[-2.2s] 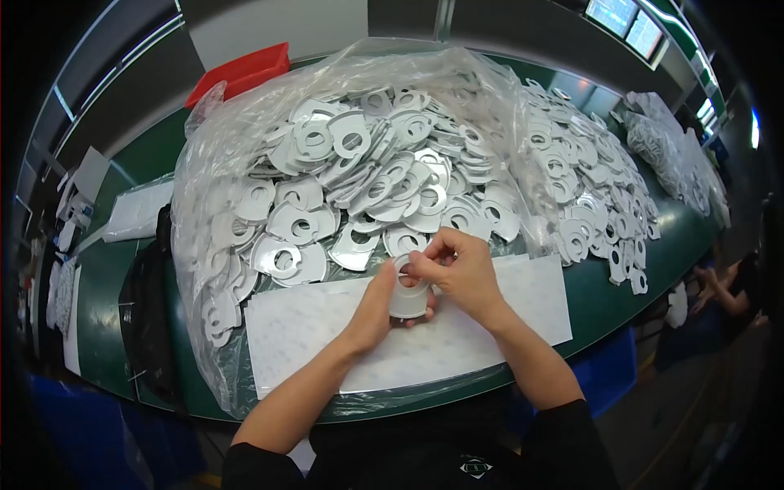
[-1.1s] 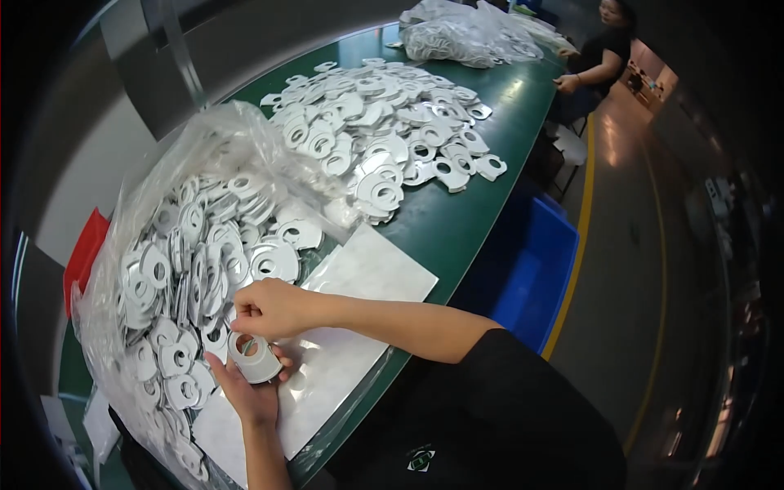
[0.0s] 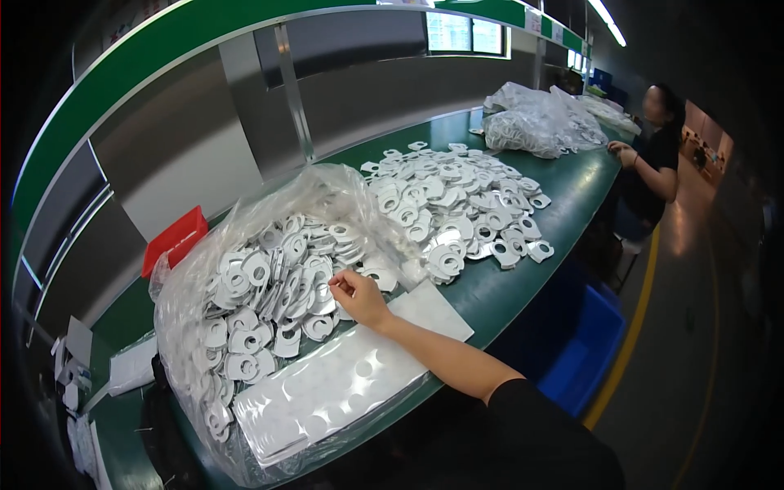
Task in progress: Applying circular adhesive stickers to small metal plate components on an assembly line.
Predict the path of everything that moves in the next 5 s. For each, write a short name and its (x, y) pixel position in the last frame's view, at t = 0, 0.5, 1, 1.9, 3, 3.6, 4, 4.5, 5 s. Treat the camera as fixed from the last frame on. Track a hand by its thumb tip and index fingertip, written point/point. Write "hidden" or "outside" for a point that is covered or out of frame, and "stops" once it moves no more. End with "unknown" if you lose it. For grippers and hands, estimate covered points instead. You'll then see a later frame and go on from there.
large clear plastic bag of plates: (272, 294) (272, 294) (272, 294) (272, 294) (282, 274) (273, 303) (275, 297) (271, 280) (278, 292)
right hand: (332, 288)/(333, 285) (326, 294)/(325, 289) (329, 300)/(328, 296) (333, 307)/(332, 304) (322, 331)/(320, 325) (325, 334)/(324, 327) (327, 339)/(326, 335) stops

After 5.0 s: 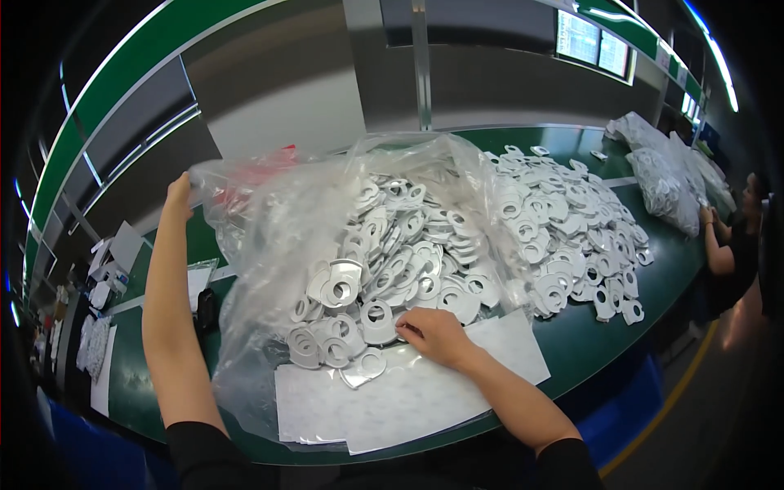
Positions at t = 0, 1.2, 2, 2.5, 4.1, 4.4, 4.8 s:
large clear plastic bag of plates: (361, 257) (345, 272) stops
white metal plate with round hole: hidden hidden hidden (368, 308) (378, 320) (366, 314) (428, 368)
left hand: (188, 162)/(188, 165) (384, 371)/(393, 338) (373, 310)/(367, 281) (364, 298)/(360, 304) (344, 305)/(385, 300) (340, 301)/(379, 299) (420, 344)/(445, 359)
right hand: (402, 332)/(403, 327) (410, 322)/(409, 314) (393, 378)/(391, 365) (391, 379)/(387, 363) (410, 302)/(417, 289) (412, 300)/(420, 288) (477, 251)/(486, 244)

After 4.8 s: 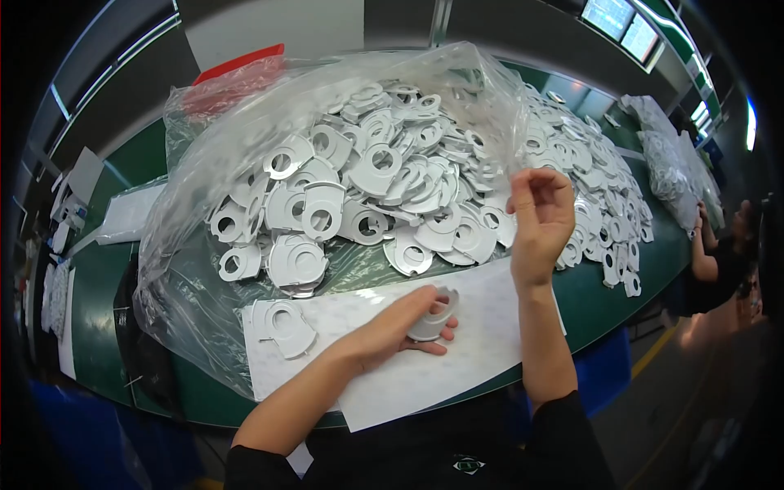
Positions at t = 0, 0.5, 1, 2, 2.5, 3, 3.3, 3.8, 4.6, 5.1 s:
white sticker sheet: (448, 343) (448, 343) (448, 343) (448, 343) (448, 343) (448, 343) (448, 343) (448, 343) (448, 343) (437, 331)
white metal plate with round hole: (432, 314) (392, 272) (390, 271) (389, 273) (395, 277) (401, 283) (406, 288) (406, 292) hidden hidden
white metal plate with round hole: (290, 330) (290, 330) (290, 330) (290, 330) (290, 330) (290, 330) (290, 330) (290, 330) (290, 330) (282, 314)
left hand: (428, 284)/(450, 303) (360, 242)/(409, 254) (356, 242)/(406, 256) (392, 263)/(402, 260) (402, 270)/(412, 264) (407, 266)/(423, 269) (356, 248)/(427, 271) (359, 242)/(426, 279) (408, 328)/(397, 278) (306, 338)/(282, 310)
right hand: (517, 182)/(529, 175) (405, 254)/(414, 243) (405, 256)/(413, 247) (404, 262)/(408, 253) (425, 245)/(423, 230) (414, 255)/(413, 258) (403, 268)/(429, 261) (425, 286)/(430, 266) (547, 170)/(543, 162) (364, 381)/(347, 350)

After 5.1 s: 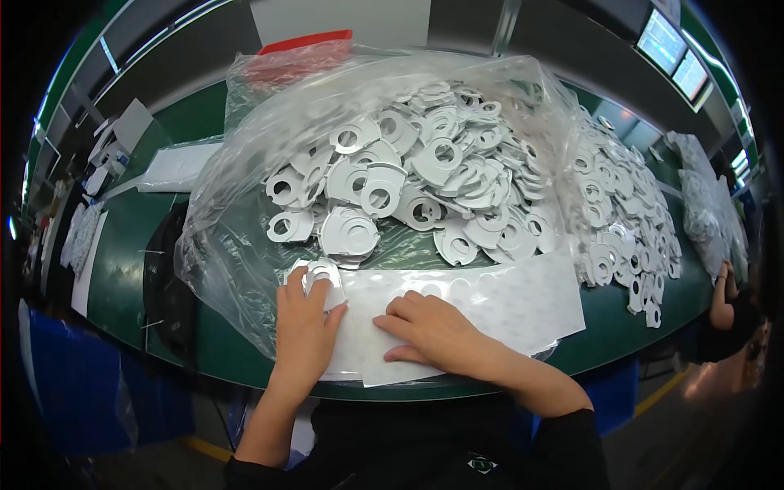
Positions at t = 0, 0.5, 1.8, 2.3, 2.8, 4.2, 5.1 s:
white sticker sheet: (472, 318) (488, 312) (510, 310) stops
white metal plate with round hole: (323, 281) (327, 285) (432, 251) (433, 251) (433, 250) (442, 263) (446, 269)
left hand: (341, 309)/(323, 278) (343, 304)/(323, 262) (399, 223)/(446, 239) (402, 223)/(446, 240) (399, 219)/(443, 242) (447, 259)/(456, 256) (406, 222)/(461, 264)
right hand: (390, 360)/(380, 326) (419, 339)/(408, 308) (452, 240)/(462, 228) (450, 241)/(459, 232) (448, 243)/(457, 238) (462, 244)/(459, 237) (449, 273)/(470, 252)

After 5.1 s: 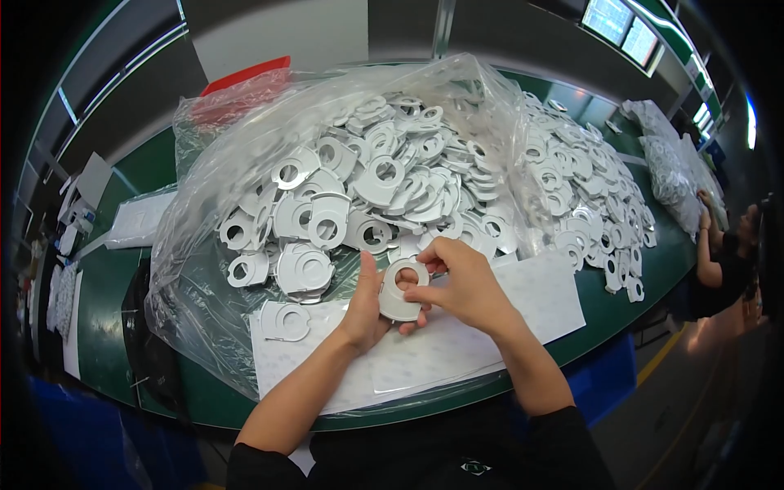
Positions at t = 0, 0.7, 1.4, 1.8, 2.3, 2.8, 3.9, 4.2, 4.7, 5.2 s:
white metal plate with round hole: (403, 290) (424, 254) hidden hidden hidden hidden hidden hidden hidden hidden
white metal plate with round hole: (304, 268) (304, 268) (311, 263) (400, 279) (389, 273) (389, 276) (388, 279) (388, 280) (394, 284) (401, 292)
left hand: (357, 248)/(422, 280) (381, 257)/(417, 249) (322, 280)/(310, 254) (404, 273)/(410, 264) (355, 246)/(409, 250) (356, 248)/(406, 262) (391, 268)/(404, 269) (390, 272)/(400, 267) (400, 278)/(410, 261) (373, 257)/(421, 264)
right hand: (410, 292)/(428, 267) (453, 226)/(451, 230) (397, 383)/(391, 366) (394, 384)/(392, 367) (420, 386)/(417, 374) (405, 263)/(413, 257) (403, 270)/(412, 264) (413, 269)/(410, 259) (410, 264)/(404, 259) (407, 266)/(419, 273)

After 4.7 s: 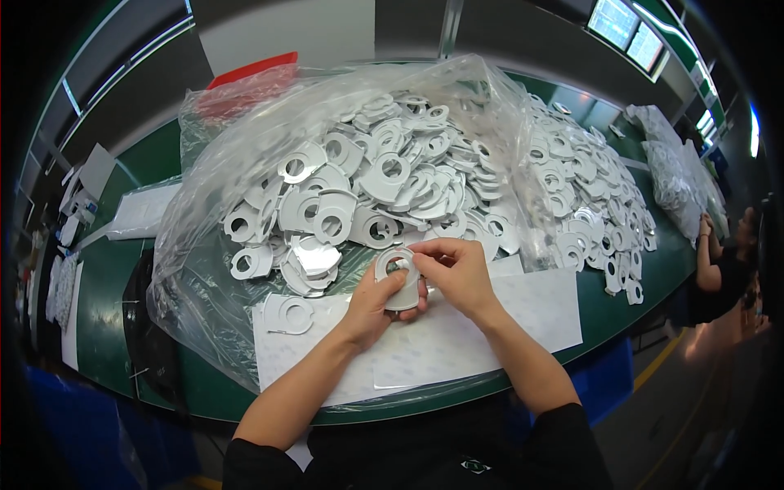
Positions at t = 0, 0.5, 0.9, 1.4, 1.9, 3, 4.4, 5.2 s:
white metal plate with round hole: hidden hidden hidden hidden hidden (295, 219) (387, 275) (388, 276)
left hand: (404, 273)/(414, 258) (379, 252)/(425, 260) (360, 244)/(420, 258) (373, 246)/(430, 260) (327, 252)/(298, 246) (295, 231)/(294, 213) (357, 247)/(404, 258) (356, 247)/(403, 264)
right hand: (414, 260)/(409, 255) (411, 262)/(423, 269) (410, 283)/(435, 270) (429, 257)/(434, 263) (434, 243)/(432, 234) (395, 324)/(398, 318) (409, 261)/(410, 264) (403, 263)/(405, 264)

